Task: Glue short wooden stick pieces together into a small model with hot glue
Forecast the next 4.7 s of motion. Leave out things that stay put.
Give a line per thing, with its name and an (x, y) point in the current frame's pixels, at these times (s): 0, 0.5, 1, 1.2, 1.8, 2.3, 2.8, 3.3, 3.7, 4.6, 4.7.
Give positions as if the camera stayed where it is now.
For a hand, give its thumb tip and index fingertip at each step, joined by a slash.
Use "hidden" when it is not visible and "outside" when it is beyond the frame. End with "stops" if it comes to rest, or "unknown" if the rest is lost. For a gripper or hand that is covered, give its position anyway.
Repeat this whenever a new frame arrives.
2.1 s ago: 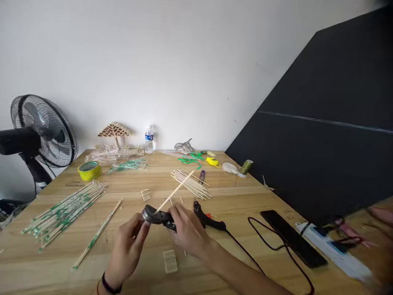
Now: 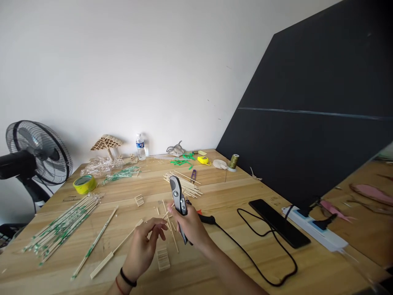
black and silver cutting pliers: (180, 205) (181, 202) (177, 207) (177, 209) (175, 214) (163, 223) (152, 237) (156, 230) (155, 228) (175, 230) (177, 227)
plain wooden stick: (168, 212) (165, 208) (161, 217) (161, 218) (161, 221) (151, 202) (165, 214) (159, 200) (152, 206) (169, 195) (167, 192)
wooden stick with short pieces attached at its ends: (118, 247) (128, 234) (146, 224) (146, 227) (147, 232) (135, 221) (142, 231) (126, 241) (113, 249) stops
left hand: (162, 223)/(168, 225) (138, 225)/(136, 231) (148, 225)/(145, 244) (149, 228)/(150, 244) (152, 231)/(151, 249) (136, 224)/(137, 235) (142, 234)/(142, 240) (140, 224)/(138, 240) (126, 216)/(131, 211) (166, 216)/(171, 219) (167, 211)/(171, 214)
right hand: (169, 204)/(168, 211) (170, 198)/(170, 204) (164, 208)/(163, 215) (163, 211)/(162, 217) (161, 216)/(161, 223) (171, 229)/(161, 214) (164, 231)/(154, 222) (163, 235)/(161, 232) (161, 233)/(161, 232) (178, 234)/(178, 231) (184, 234)/(184, 230)

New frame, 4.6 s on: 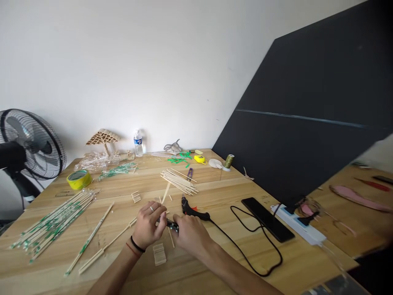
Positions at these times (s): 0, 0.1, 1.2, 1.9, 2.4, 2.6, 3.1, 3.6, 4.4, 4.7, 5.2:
black and silver cutting pliers: (172, 225) (174, 223) (185, 198) (176, 206) (178, 205) (177, 206) (173, 210) (165, 215) (154, 231) (156, 222) (152, 228)
plain wooden stick: (166, 192) (164, 189) (173, 203) (164, 211) (166, 209) (165, 209) (163, 213) (153, 204) (165, 215) (161, 201) (147, 202)
wooden stick with short pieces attached at its ends: (111, 243) (111, 243) (113, 241) (152, 227) (150, 225) (152, 226) (153, 228) (139, 221) hidden hidden (104, 245)
left hand: (164, 212)/(168, 215) (164, 207)/(168, 210) (138, 219)/(133, 224) (154, 224)/(159, 224) (152, 222)/(153, 240) (156, 225)/(158, 237) (157, 227)/(159, 240) (143, 219)/(144, 233) (149, 225)/(150, 237) (143, 217)/(146, 231) (138, 220)/(145, 210)
right hand: (175, 230)/(175, 226) (181, 229)/(180, 225) (175, 195)/(176, 202) (164, 207)/(165, 212) (165, 206)/(167, 211) (164, 207)/(165, 212) (159, 213)/(161, 219) (171, 219)/(164, 209) (166, 229)/(157, 224) (162, 227)/(161, 224) (156, 232)/(156, 230)

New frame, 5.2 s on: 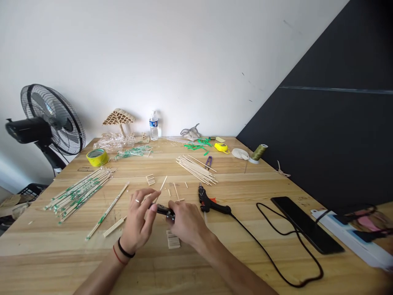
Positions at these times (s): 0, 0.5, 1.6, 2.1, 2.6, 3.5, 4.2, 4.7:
black and silver cutting pliers: (166, 212) (167, 214) (197, 196) (200, 194) (201, 198) (181, 216) (169, 210) (178, 209)
plain wooden stick: (162, 186) (152, 185) (183, 204) (181, 200) (182, 201) (170, 200) (169, 191) (171, 197)
wooden stick with short pieces attached at its ends: (119, 223) (119, 223) (134, 216) (170, 213) (169, 210) (138, 208) (138, 205) (130, 215)
left hand: (154, 204)/(160, 194) (153, 200)/(159, 199) (154, 203)/(155, 204) (170, 214)/(174, 213) (169, 213)/(172, 212) (157, 206)/(162, 207) (153, 204)/(157, 204) (150, 198)/(155, 195)
right hand: (170, 216)/(170, 214) (175, 220)/(175, 217) (186, 195)/(185, 204) (186, 194)/(186, 200) (185, 198)/(184, 206) (180, 216)/(178, 204) (176, 206)/(171, 205) (186, 213)/(183, 212)

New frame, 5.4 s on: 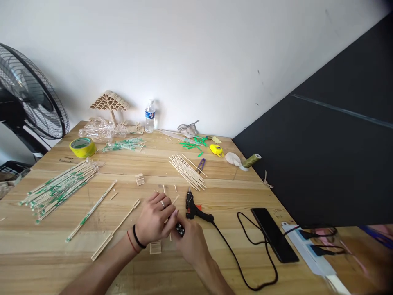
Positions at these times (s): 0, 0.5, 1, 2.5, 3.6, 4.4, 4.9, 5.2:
black and silver cutting pliers: (178, 227) (193, 220) (192, 218) (176, 209) (158, 220) (163, 207) (176, 223) (187, 227)
plain wooden stick: (176, 199) (167, 211) (172, 225) (154, 213) (148, 218) (154, 202) hidden hidden
wooden stick with short pieces attached at its ends: (118, 229) (118, 229) (126, 216) (124, 230) (119, 230) (114, 228) stops
left hand: (177, 211)/(173, 219) (155, 208)/(159, 212) (138, 206)/(139, 204) (150, 219)/(151, 218) (139, 221)/(143, 222) (135, 204)/(138, 203) (172, 214)/(171, 213) (179, 210)/(175, 220)
right hand: (173, 226)/(170, 225) (182, 223)/(181, 232) (177, 219)/(176, 224) (157, 212)/(156, 213) (165, 217)/(154, 206) (163, 212)/(164, 213) (170, 222)/(167, 225) (183, 226)/(180, 231)

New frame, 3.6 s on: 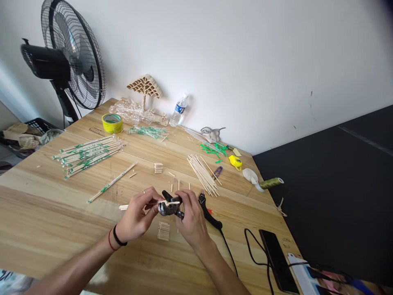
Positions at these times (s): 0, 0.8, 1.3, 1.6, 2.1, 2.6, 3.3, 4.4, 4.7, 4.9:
black and silver cutting pliers: (172, 208) (175, 198) (188, 217) (199, 224) (235, 207) (239, 199) (242, 191) stops
plain wooden stick: (172, 203) (168, 191) hidden hidden hidden hidden hidden hidden hidden hidden
wooden stick with short pieces attached at its ends: (141, 206) (129, 202) stops
small slatted wooden model: (164, 231) (164, 231) (164, 231) (164, 231) (164, 231) (164, 231) (164, 231) (158, 216) (149, 218) (153, 223)
black hot glue gun: (208, 216) (208, 216) (208, 216) (208, 216) (208, 216) (208, 216) (208, 216) (209, 207) (215, 209) (222, 212)
left hand: (162, 203)/(164, 205) (154, 186)/(156, 187) (191, 206)/(188, 206) (199, 205)/(190, 212) (168, 194)/(172, 195) (139, 179)/(143, 176) (144, 185)/(144, 185) (155, 213)/(157, 205) (147, 220)/(152, 209) (154, 227)/(154, 213)
right hand: (180, 207)/(173, 194) (176, 202)/(176, 204) (182, 213)/(178, 215) (193, 221)/(189, 224) (230, 209)/(229, 212) unknown

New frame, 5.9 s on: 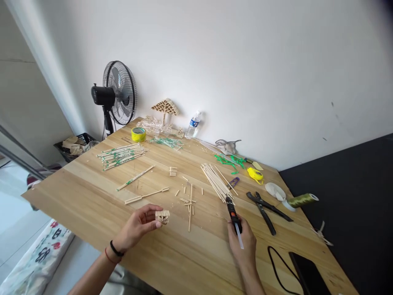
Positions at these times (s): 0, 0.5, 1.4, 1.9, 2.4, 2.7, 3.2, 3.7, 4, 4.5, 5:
small slatted wooden model: (162, 217) (181, 198) (192, 199) (196, 204) (196, 203) (194, 199) (197, 202) (200, 204) (199, 204) stops
black hot glue gun: (235, 218) (224, 212) (233, 211) stops
left hand: (161, 223)/(162, 211) (179, 205)/(178, 198) (193, 203)/(190, 197) (197, 207)/(194, 201) (196, 201)/(192, 206) (193, 193)/(189, 202) (199, 209)/(196, 201) (197, 204)/(196, 206) (196, 204)/(193, 207) (195, 203)/(191, 204) (197, 208)/(193, 205)
right hand: (228, 219)/(231, 216) (230, 219)/(232, 210) (208, 199)/(206, 206) (209, 200)/(206, 214) (224, 200)/(218, 208) (212, 201)/(210, 206) (197, 205)/(195, 204) (202, 204)/(202, 212) (203, 204)/(203, 213) (204, 204)/(202, 212) (201, 205)/(199, 209)

